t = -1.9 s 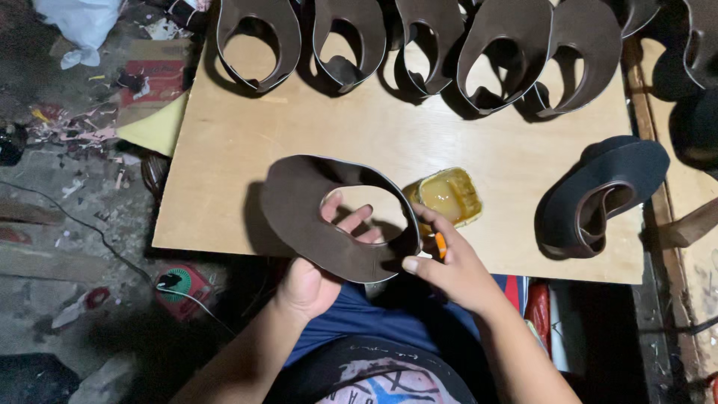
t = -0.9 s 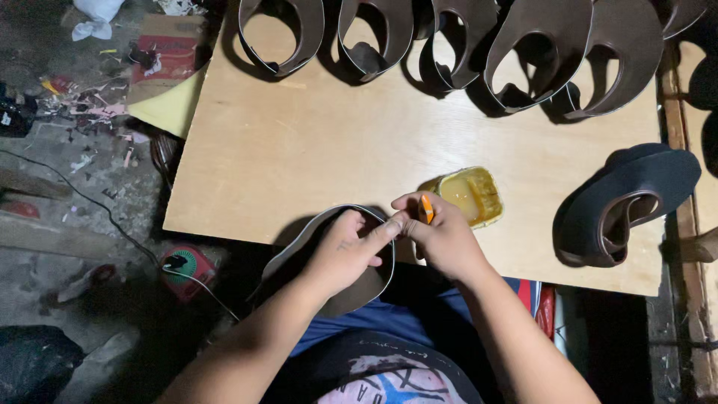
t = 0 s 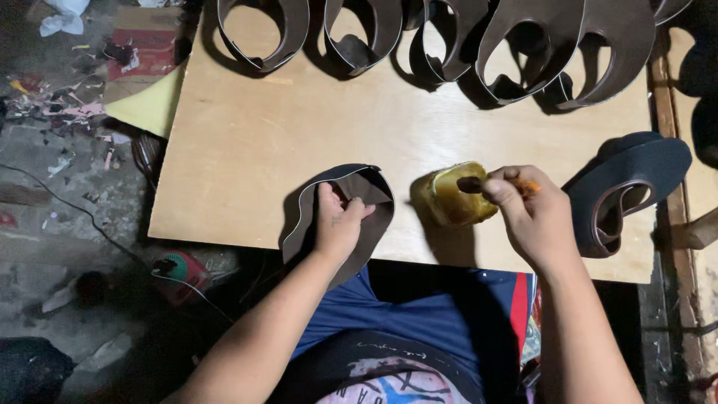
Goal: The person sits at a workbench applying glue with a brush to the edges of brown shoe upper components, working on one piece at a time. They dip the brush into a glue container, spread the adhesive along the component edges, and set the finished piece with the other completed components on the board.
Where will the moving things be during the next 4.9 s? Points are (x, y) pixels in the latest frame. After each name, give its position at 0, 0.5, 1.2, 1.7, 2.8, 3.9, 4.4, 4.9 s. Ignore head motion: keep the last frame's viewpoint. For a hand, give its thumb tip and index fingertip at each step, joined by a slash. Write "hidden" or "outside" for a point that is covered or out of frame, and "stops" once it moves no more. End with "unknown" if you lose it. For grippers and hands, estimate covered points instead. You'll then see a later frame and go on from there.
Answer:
brown shoe upper: (342, 219) (341, 218) (336, 221) (336, 222) (337, 206) (333, 204) stops
orange-handled glue brush: (499, 185) (515, 193) (381, 191) (379, 181) (484, 191) (392, 190) (407, 195) (386, 186)
left hand: (360, 197)/(350, 181) (356, 199)/(354, 183) (360, 199)/(355, 175) (363, 201)/(361, 174) (353, 195)/(340, 170) (351, 193)/(353, 187) (353, 191)/(356, 179) (352, 188)/(355, 178)
right hand: (493, 184)/(496, 179) (503, 198)/(512, 189) (379, 197)/(383, 185) (370, 190)/(370, 180) (476, 193)/(483, 189) (388, 201)/(391, 189) (405, 203)/(409, 193) (385, 198)/(385, 187)

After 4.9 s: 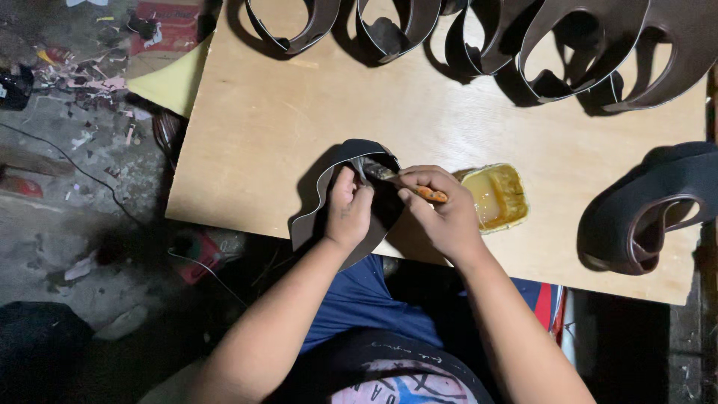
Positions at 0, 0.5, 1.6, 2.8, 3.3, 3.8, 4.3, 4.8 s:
brown shoe upper: (348, 199) (347, 200) (346, 199) (345, 201) (349, 204) (345, 246) (356, 242) (332, 194)
orange-handled glue brush: (408, 184) (407, 182) (408, 178) (414, 201) (472, 198) (443, 214) (482, 230) (450, 246)
left hand: (372, 182)/(375, 172) (372, 185)/(375, 176) (375, 185)/(375, 175) (345, 169)/(348, 170) (353, 172)/(359, 177) (378, 218)/(388, 225) (424, 324)/(407, 289) (408, 261)/(371, 212)
right hand: (407, 196)/(407, 185) (403, 184)/(402, 176) (407, 188)/(404, 179) (413, 209)/(412, 201) (463, 183)/(456, 179) (431, 226)/(439, 220) (458, 230)/(459, 226) (426, 250)/(434, 251)

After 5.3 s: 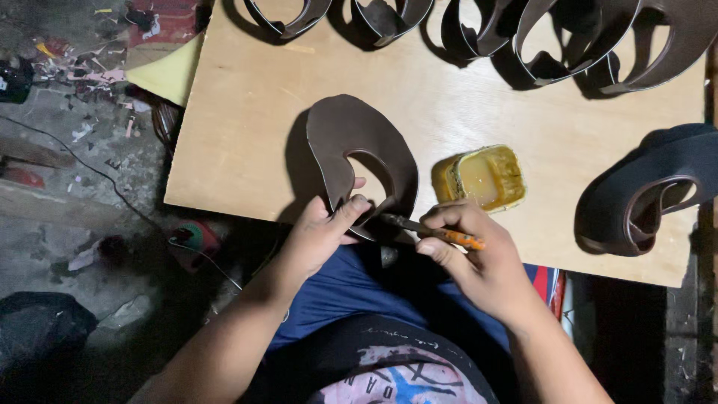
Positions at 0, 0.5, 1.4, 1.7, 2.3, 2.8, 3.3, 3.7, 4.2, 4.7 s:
brown shoe upper: (359, 166) (342, 160) (324, 136) (339, 126) (338, 134) (345, 133) (340, 136) (348, 127) (392, 144) (368, 117)
orange-handled glue brush: (432, 231) (404, 216) (533, 182) (533, 184) (408, 190) (413, 208) (412, 201) (447, 209) (492, 184) (532, 183)
left hand: (359, 201)/(360, 183) (351, 201)/(360, 189) (348, 179)/(346, 166) (359, 170)/(362, 154) (363, 177)/(364, 161) (365, 179)/(364, 160) (368, 183)/(367, 168) (375, 185)/(362, 168) (373, 192)/(359, 190) (363, 170)/(351, 158)
right hand: (427, 247)/(433, 231) (391, 225)/(396, 213) (525, 187)/(537, 177) (522, 186)/(533, 178) (403, 201)/(405, 189) (414, 214)/(413, 209) (408, 204)/(407, 199) (447, 226)/(448, 213) (508, 181)/(511, 173) (527, 183)/(534, 170)

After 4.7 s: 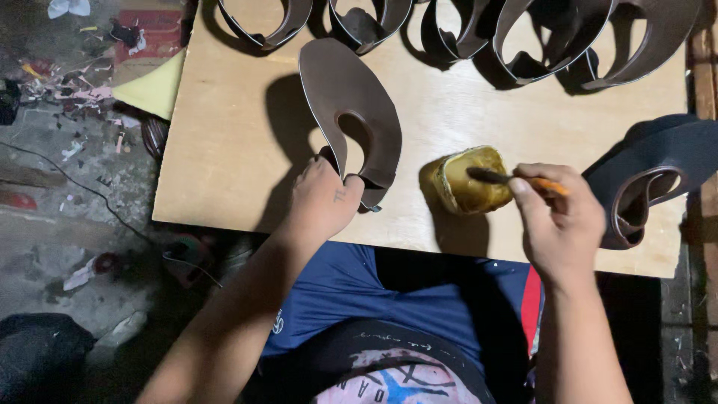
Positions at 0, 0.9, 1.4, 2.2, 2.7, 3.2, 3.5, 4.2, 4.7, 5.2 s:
brown shoe upper: (353, 123) (369, 130) (370, 129) (379, 126) (388, 135) (390, 135) (372, 134) (371, 153) (311, 168) (307, 170)
orange-handled glue brush: (518, 182) (407, 217) (455, 226) (415, 222) (402, 232) (395, 234) (391, 227) (392, 241) (383, 231) (379, 234)
left hand: (352, 177)/(339, 165) (358, 197)/(346, 181) (346, 196)/(326, 178) (354, 174)/(337, 165) (358, 190)/(343, 177) (359, 195)/(341, 180) (355, 200)/(338, 184) (355, 218)/(341, 211) (333, 214)/(328, 207) (333, 221)/(327, 208)
right hand: (513, 182)/(520, 169) (403, 225)/(401, 220) (460, 226)/(464, 221) (412, 231)/(413, 220) (392, 239)/(393, 229) (393, 244)/(392, 230) (385, 237)/(385, 226) (387, 249)/(390, 240) (385, 244)/(380, 238) (387, 243)/(381, 241)

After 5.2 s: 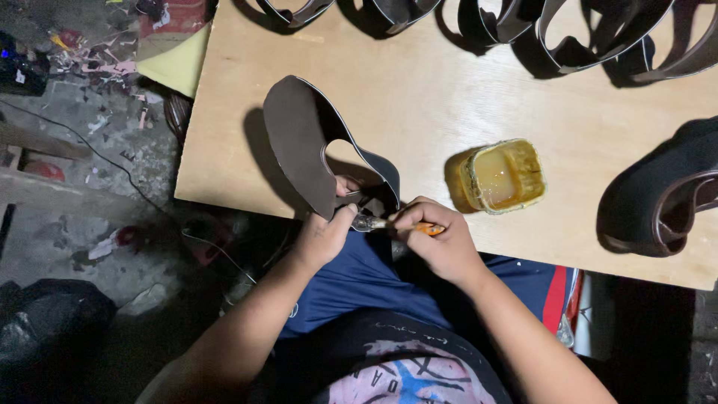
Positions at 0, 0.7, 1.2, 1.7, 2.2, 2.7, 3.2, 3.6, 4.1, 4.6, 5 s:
brown shoe upper: (328, 155) (381, 139) (436, 156) (388, 131) (415, 134) (402, 133) (402, 127) (384, 148) (369, 149) (345, 130) (401, 179)
orange-handled glue brush: (398, 226) (407, 232) (419, 238) (470, 228) (410, 233) (434, 245) (412, 224) (414, 221) (420, 238) (522, 248) (489, 228)
left hand: (352, 209)/(346, 195) (366, 207)/(363, 191) (393, 207)/(367, 181) (367, 185)/(342, 173) (381, 193)/(354, 175) (377, 199)/(350, 178) (372, 182)/(351, 173) (358, 203)/(349, 188) (359, 211)/(365, 202) (340, 178)/(337, 168) (389, 230)/(385, 228)
right hand: (406, 235)/(400, 232) (419, 241)/(419, 235) (420, 252)/(422, 244) (480, 234)/(482, 230) (407, 248)/(413, 237) (444, 242)/(443, 238) (410, 243)/(414, 233) (423, 215)/(422, 214) (430, 245)/(432, 242) (497, 229)/(497, 202) (460, 219)/(470, 206)

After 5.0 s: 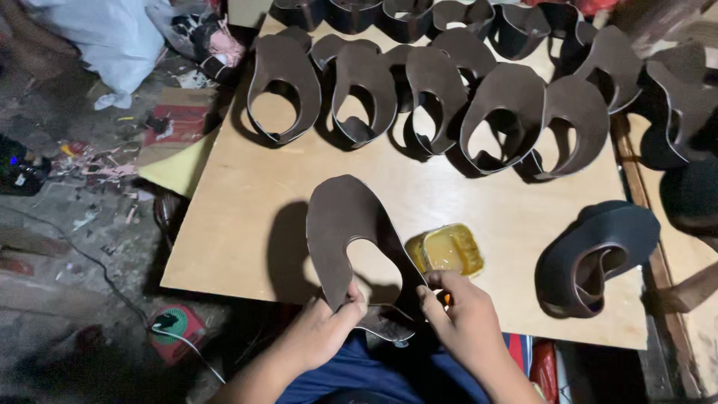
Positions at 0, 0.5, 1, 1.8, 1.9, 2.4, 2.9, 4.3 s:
brown shoe upper: (363, 256) (553, 193) (632, 150) stops
orange-handled glue brush: (445, 299) (634, 252) (676, 224) (545, 380) (512, 379) (596, 356) (599, 359) (419, 293)
black shoe upper with brown trim: (597, 258) (597, 258) (593, 256) (473, 233) (444, 239) (609, 249) (629, 291) (614, 295)
left hand: (359, 305)/(356, 304) (327, 248)/(335, 244) (306, 243)/(322, 251) (380, 320)/(394, 304) (393, 341)/(414, 319) (415, 338)/(429, 312) (345, 314)/(355, 307) (368, 294)/(365, 279)
right hand: (420, 292)/(428, 280) (602, 242)/(607, 238) (645, 213)/(649, 221) (501, 365)/(509, 340) (464, 361)/(477, 339) (560, 317)/(576, 320) (570, 328)/(590, 340) (397, 287)/(398, 278)

